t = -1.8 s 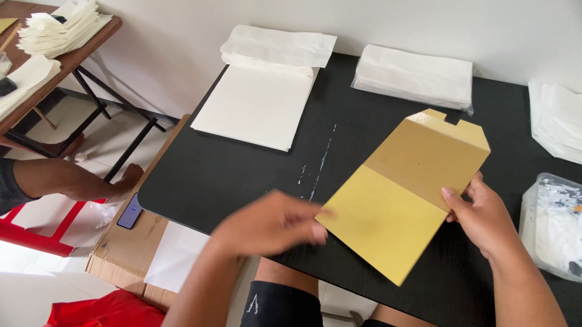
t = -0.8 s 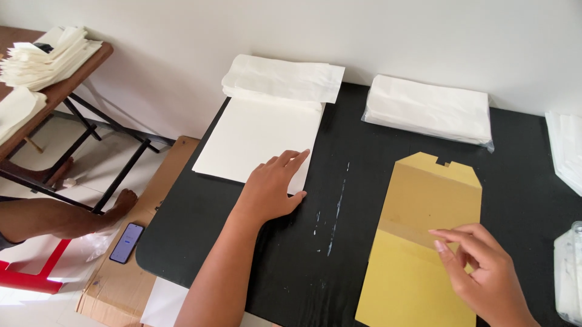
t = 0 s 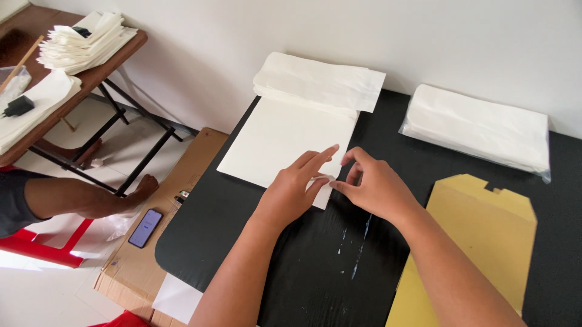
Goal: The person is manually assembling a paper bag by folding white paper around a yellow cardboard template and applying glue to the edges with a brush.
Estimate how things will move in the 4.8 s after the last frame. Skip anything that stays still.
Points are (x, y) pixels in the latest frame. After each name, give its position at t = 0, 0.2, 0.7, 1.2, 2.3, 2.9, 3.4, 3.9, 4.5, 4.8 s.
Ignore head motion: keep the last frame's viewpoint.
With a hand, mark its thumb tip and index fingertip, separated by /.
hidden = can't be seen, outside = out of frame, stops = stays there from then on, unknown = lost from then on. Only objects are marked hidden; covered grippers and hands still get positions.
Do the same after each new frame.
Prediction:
off-white paper sheet: (286, 141) (290, 138) (311, 147) (317, 141) (314, 142) (315, 140) (317, 141) (320, 141) (389, 144) (446, 195)
stack of white paper bags: (318, 84) (318, 84) (318, 84) (329, 78) (329, 74) (329, 71) (329, 77) (324, 75) (329, 72) (383, 96)
left hand: (323, 180)/(336, 150) (332, 176)/(333, 142) (311, 124)/(328, 87) (314, 105)/(341, 76) (326, 103)/(317, 99) (329, 79)/(316, 93) (316, 102)/(333, 61) (312, 96)/(330, 73) (319, 87)/(330, 62) (329, 108)/(344, 72)
right hand: (335, 187)/(344, 168) (333, 178)/(327, 170) (340, 173)/(332, 169) (340, 172)/(334, 172) (339, 171)/(334, 169) (338, 172)/(333, 169) (337, 173)/(333, 171) (337, 169)/(330, 169) (475, 112)/(466, 113) (545, 95)/(551, 105)

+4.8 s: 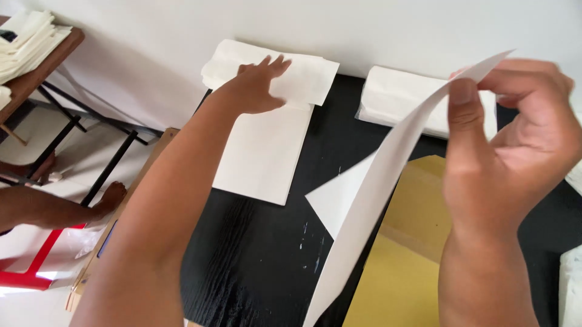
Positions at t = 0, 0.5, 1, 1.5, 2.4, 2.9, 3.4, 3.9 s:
white paper sheet: hidden hidden hidden (399, 140) (466, 115) (490, 132) (528, 159) (439, 273)
off-white paper sheet: (377, 186) (396, 153) (318, 129) (265, 133) (252, 124) stops
left hand: (277, 100)/(289, 61) (323, 234)/(316, 222) (248, 126)/(241, 109) (222, 112)/(213, 113) (220, 88)/(202, 68) (299, 140)/(312, 113) (409, 227)/(392, 236) (401, 255)/(396, 213)
right hand: (457, 75)/(468, 84) (524, 60)/(535, 60) (422, 105)/(418, 88) (469, 88)/(475, 70) (564, 79)/(559, 69) unknown

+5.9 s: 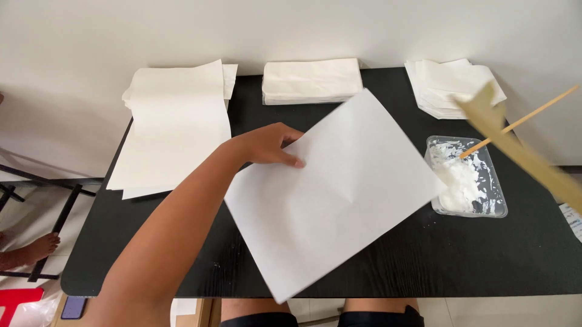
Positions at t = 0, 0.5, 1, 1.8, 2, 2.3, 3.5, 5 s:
yellow cardboard template: hidden hidden (391, 211) (347, 205) (346, 207) (339, 203) (329, 201) (328, 199)
white paper sheet: (335, 189) (307, 187) (279, 151) stops
left hand: (302, 171)/(308, 148) (316, 142)/(316, 117) (305, 184)/(296, 150) (299, 169)/(290, 141) (298, 177)/(290, 146) (289, 170)/(290, 146) (316, 217)/(314, 177) (322, 214)/(321, 174)

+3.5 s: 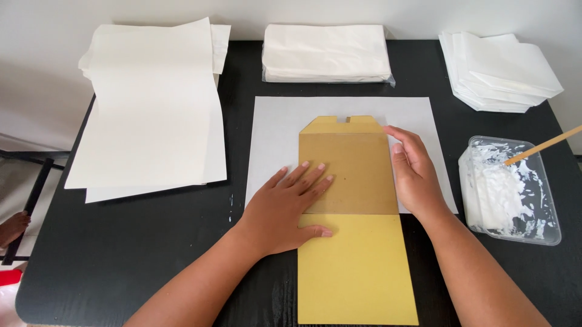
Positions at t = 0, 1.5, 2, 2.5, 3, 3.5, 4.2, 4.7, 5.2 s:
white paper sheet: (286, 145) (286, 145) (286, 145) (402, 139) (400, 146) (379, 141) (364, 141) (365, 132) (360, 145)
left hand: (334, 233)/(330, 180) (341, 230)/(339, 177) (341, 229)/(338, 177) (341, 229)/(338, 177) (336, 227)/(337, 169) (347, 186)/(335, 131) (341, 179)/(350, 167) (353, 200)/(361, 176) (368, 235)/(378, 190)
right hand: (398, 147)/(385, 129) (394, 150)/(387, 129) (398, 149)/(396, 125) (406, 153)/(428, 123) (408, 157)/(412, 141) (381, 166)/(380, 159) (369, 186)/(365, 162) (356, 227)/(387, 158) (369, 239)/(388, 163)

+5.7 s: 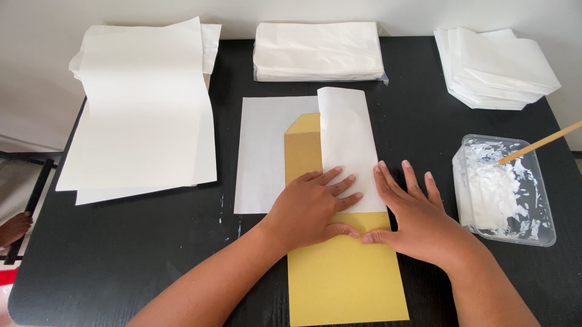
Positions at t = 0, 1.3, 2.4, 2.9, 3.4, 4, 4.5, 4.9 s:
yellow cardboard template: (341, 220) (333, 243) stops
white paper sheet: (346, 145) (351, 158) (349, 157) (345, 146) (340, 149) (339, 151) (336, 149) (330, 151)
left hand: (357, 236)/(359, 194) (356, 193)/(346, 137) (348, 185)/(338, 140) (360, 212)/(370, 174) (359, 231)/(368, 186) (359, 233)/(368, 192) (360, 235)/(364, 197) (358, 233)/(364, 197)
right hand: (361, 237)/(375, 168) (361, 231)/(371, 179) (359, 234)/(371, 179) (357, 235)/(374, 181) (356, 232)/(374, 186) (365, 227)/(373, 192) (363, 158)/(359, 139) (348, 117)/(345, 107)

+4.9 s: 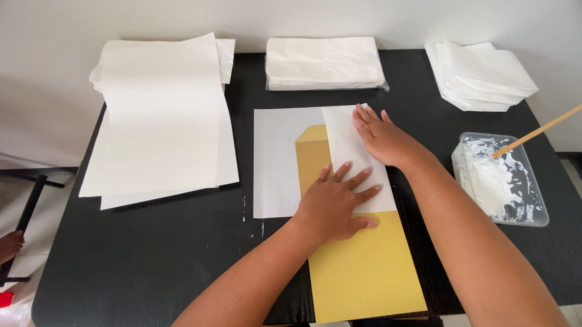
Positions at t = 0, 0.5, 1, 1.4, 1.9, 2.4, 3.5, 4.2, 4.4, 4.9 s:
white paper sheet: (346, 150) (353, 149) (374, 157) (385, 144) (393, 157) (412, 113) (408, 166) stops
left hand: (377, 223)/(378, 191) (375, 223)/(377, 188) (376, 219)/(367, 186) (387, 197)/(390, 167) (380, 133)/(374, 111) (386, 183)/(395, 155) (372, 196)/(375, 158) (372, 212)/(380, 178) (370, 211)/(378, 176) (380, 206)/(384, 168)
right hand: (358, 120)/(352, 112) (384, 207)/(388, 177) (383, 246)/(385, 209) (383, 246)/(386, 210) (384, 247)/(386, 210) (385, 246)/(386, 209) (389, 265)/(397, 221) (390, 263)/(397, 222) (386, 263)/(396, 220) (376, 249)/(392, 208)

